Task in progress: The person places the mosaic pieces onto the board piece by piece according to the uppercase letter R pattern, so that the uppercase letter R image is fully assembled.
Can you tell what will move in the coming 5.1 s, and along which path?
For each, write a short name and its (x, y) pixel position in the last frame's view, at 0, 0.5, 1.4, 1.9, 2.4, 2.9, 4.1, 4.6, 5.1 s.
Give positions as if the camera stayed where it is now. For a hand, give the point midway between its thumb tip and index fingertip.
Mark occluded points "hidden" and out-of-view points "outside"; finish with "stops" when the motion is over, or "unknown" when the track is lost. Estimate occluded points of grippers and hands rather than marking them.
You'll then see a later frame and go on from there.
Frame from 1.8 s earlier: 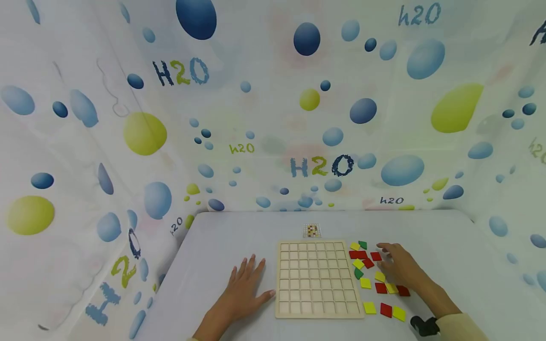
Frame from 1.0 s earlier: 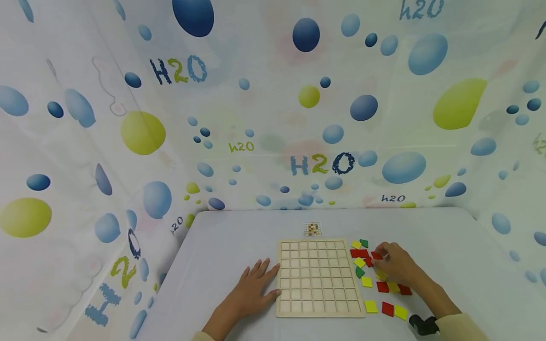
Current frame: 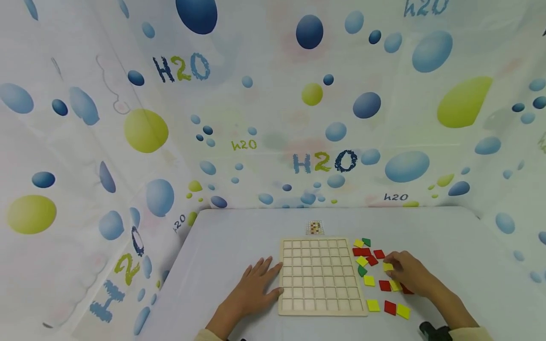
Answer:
yellow square tile: (388, 267) (387, 250) (319, 247) (307, 251) stops
right hand: (378, 269) (379, 252) (310, 248) (300, 252) (299, 253) (310, 249) (370, 249) stops

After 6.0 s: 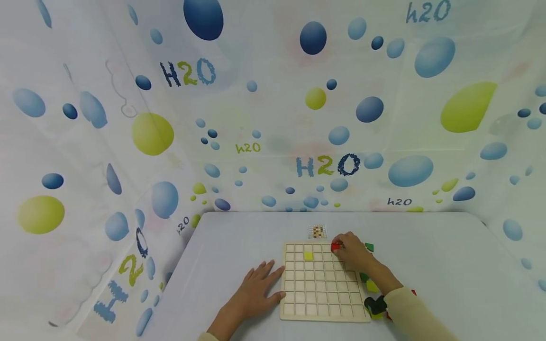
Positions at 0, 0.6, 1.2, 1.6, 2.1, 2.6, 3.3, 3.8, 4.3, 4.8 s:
red square tile: (335, 246) (318, 253) stops
yellow square tile: (362, 248) (362, 248) (362, 248) (362, 248) (362, 247) (363, 245) (362, 246) (348, 246) (330, 253) (327, 255)
right hand: (327, 248) (309, 255) (309, 258) (322, 253) (355, 249) (356, 246) (354, 247) (339, 247) (321, 255) (318, 258)

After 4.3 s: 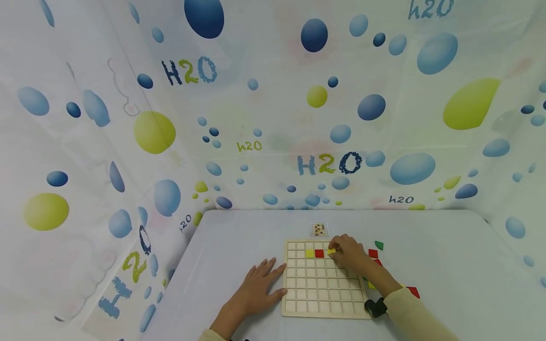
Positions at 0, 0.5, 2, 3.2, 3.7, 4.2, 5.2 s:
green tile: (380, 244) (380, 244) (379, 243) (376, 239) (363, 242) (339, 255) (338, 253)
right hand: (323, 253) (320, 255) (373, 247) (368, 243) (353, 245) (330, 256) (329, 256)

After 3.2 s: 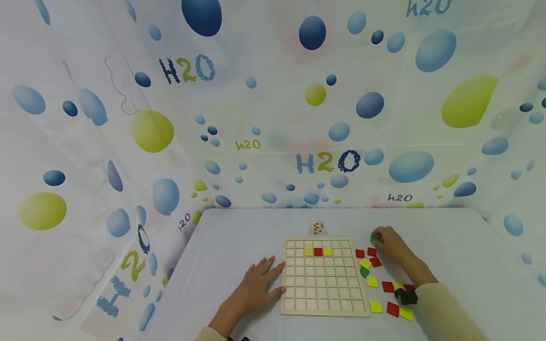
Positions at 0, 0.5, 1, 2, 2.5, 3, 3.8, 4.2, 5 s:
green tile: (375, 238) (362, 240) (338, 253) stops
red square tile: (372, 252) (372, 252) (372, 252) (372, 252) (372, 252) (373, 249) (375, 247) (373, 245) (327, 253)
right hand: (367, 241) (352, 243) (329, 255) (328, 255) (354, 243) (364, 248) (368, 250) (365, 249) (318, 254)

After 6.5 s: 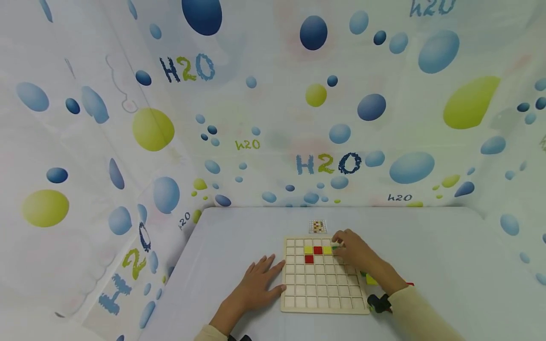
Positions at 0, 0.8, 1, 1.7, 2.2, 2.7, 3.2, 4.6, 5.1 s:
red square tile: (360, 255) (362, 248) (362, 246) (360, 252) (347, 252) (337, 261) stops
right hand: (326, 248) (351, 249) (351, 249) (353, 254) (337, 253) (328, 263) (327, 265) (362, 278) (360, 280)

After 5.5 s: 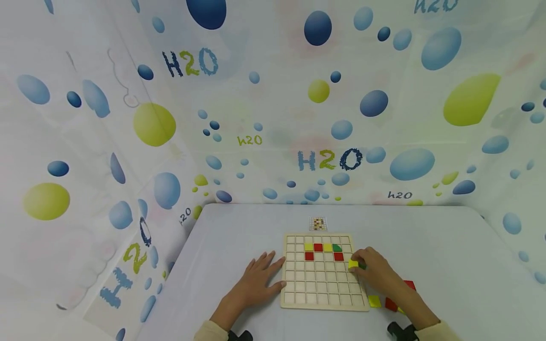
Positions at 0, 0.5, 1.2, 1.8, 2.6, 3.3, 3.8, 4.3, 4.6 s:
yellow square tile: (352, 264) (321, 260) (308, 268) stops
red square tile: (374, 258) (374, 258) (374, 258) (374, 258) (374, 260) (372, 249) (358, 242) (330, 254) (322, 261)
right hand: (344, 267) (312, 262) (300, 271) (304, 270) (366, 263) (365, 252) (350, 245) (322, 255) (313, 263)

